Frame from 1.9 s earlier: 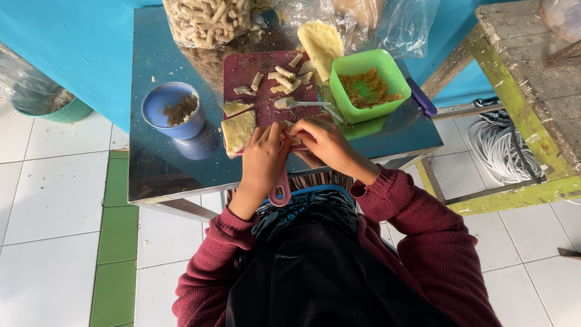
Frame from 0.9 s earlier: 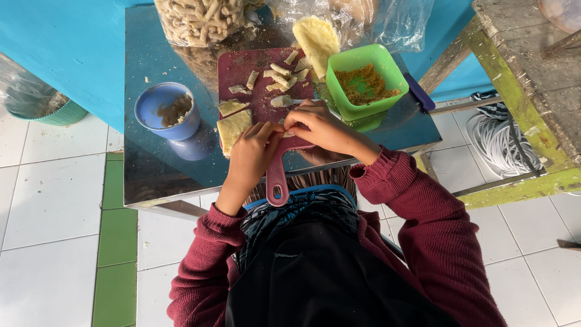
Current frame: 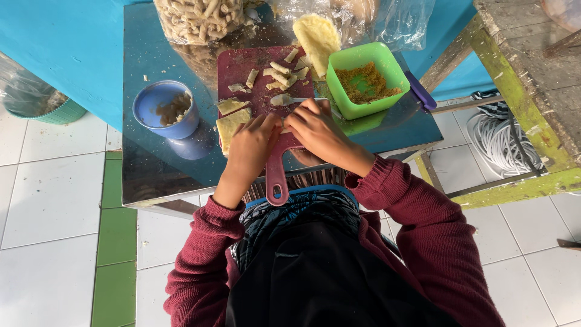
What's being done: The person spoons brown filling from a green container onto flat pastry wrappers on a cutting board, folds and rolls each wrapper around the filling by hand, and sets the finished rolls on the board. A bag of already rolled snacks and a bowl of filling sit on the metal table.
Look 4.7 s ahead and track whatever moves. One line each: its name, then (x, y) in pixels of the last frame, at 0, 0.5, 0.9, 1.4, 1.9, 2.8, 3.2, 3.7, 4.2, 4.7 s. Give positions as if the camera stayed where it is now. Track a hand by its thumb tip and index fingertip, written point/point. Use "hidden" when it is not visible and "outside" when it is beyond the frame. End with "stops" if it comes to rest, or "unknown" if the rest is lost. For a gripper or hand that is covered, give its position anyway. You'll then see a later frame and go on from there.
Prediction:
small rolled pastry wrapper: (284, 128) (282, 122) (279, 121) (276, 120) (271, 69) (262, 85) (259, 92) stops
thin pale pastry wrapper: (232, 128) (232, 128) (232, 128) (232, 128) (232, 128) (237, 129) (236, 126) (242, 95) (286, 137) (285, 140)
white plastic spoon: (294, 100) (294, 100) (294, 100) (294, 100) (294, 100) (294, 100) (294, 100) (289, 100) (292, 99) (287, 121)
left hand: (279, 128)/(275, 125) (273, 138)/(276, 127) (271, 132)/(274, 122) (244, 134)/(235, 125) (237, 128)/(233, 126) (239, 132)/(232, 132) (228, 118)/(220, 119) (237, 92)/(227, 91) (281, 146)/(279, 136) (272, 156)/(274, 146)
right hand: (291, 135)/(290, 126) (289, 150)/(290, 125) (287, 145)/(284, 117) (287, 141)/(281, 119) (278, 68)/(284, 66) (252, 113)/(250, 109) (260, 132)/(246, 129) (300, 114)/(291, 109) (302, 105)/(294, 98) (296, 132)/(280, 126)

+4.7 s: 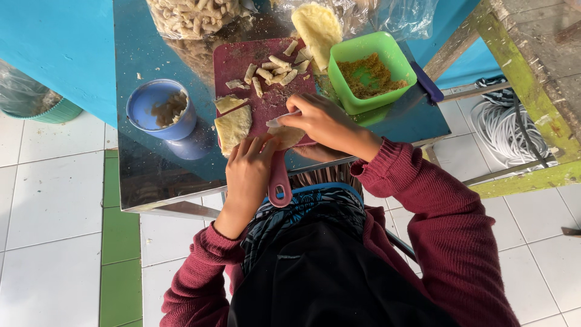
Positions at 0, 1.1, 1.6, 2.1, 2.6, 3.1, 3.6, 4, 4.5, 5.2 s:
white plastic spoon: (288, 117) (284, 109) (305, 98) stops
left hand: (273, 152)/(275, 142) (275, 152)/(277, 141) (270, 149)/(272, 137) (268, 145)/(259, 141) (267, 140)/(263, 135) (267, 138)/(261, 136) (280, 145)/(264, 133) (270, 138)/(261, 128) (274, 134)/(268, 130) (278, 139)/(273, 135)
right hand: (297, 127)/(281, 121) (292, 126)/(285, 107) (317, 91)/(324, 91) (353, 94)/(350, 87) (360, 69)/(359, 69) (277, 133)/(277, 128) (284, 139)/(280, 135) (281, 138)/(283, 134) (301, 130)/(304, 124) (288, 131)/(288, 124)

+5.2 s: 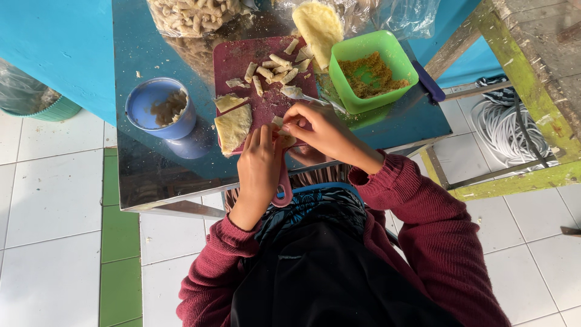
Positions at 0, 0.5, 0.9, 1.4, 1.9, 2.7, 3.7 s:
thin pale pastry wrapper: (283, 132) (281, 132) (281, 129) (281, 131) (279, 125) (275, 121) (271, 120)
left hand: (279, 138)/(273, 134) (278, 145)/(273, 136) (276, 138)/(270, 135) (278, 135)/(275, 129) (273, 141)/(273, 133) (270, 130)/(269, 113) (248, 134)/(235, 126)
right hand: (288, 130)/(289, 122) (297, 146)/(288, 139) (287, 148)/(286, 136) (288, 133)/(289, 129) (291, 143)/(288, 133) (291, 151)/(282, 123) (278, 127)/(275, 119)

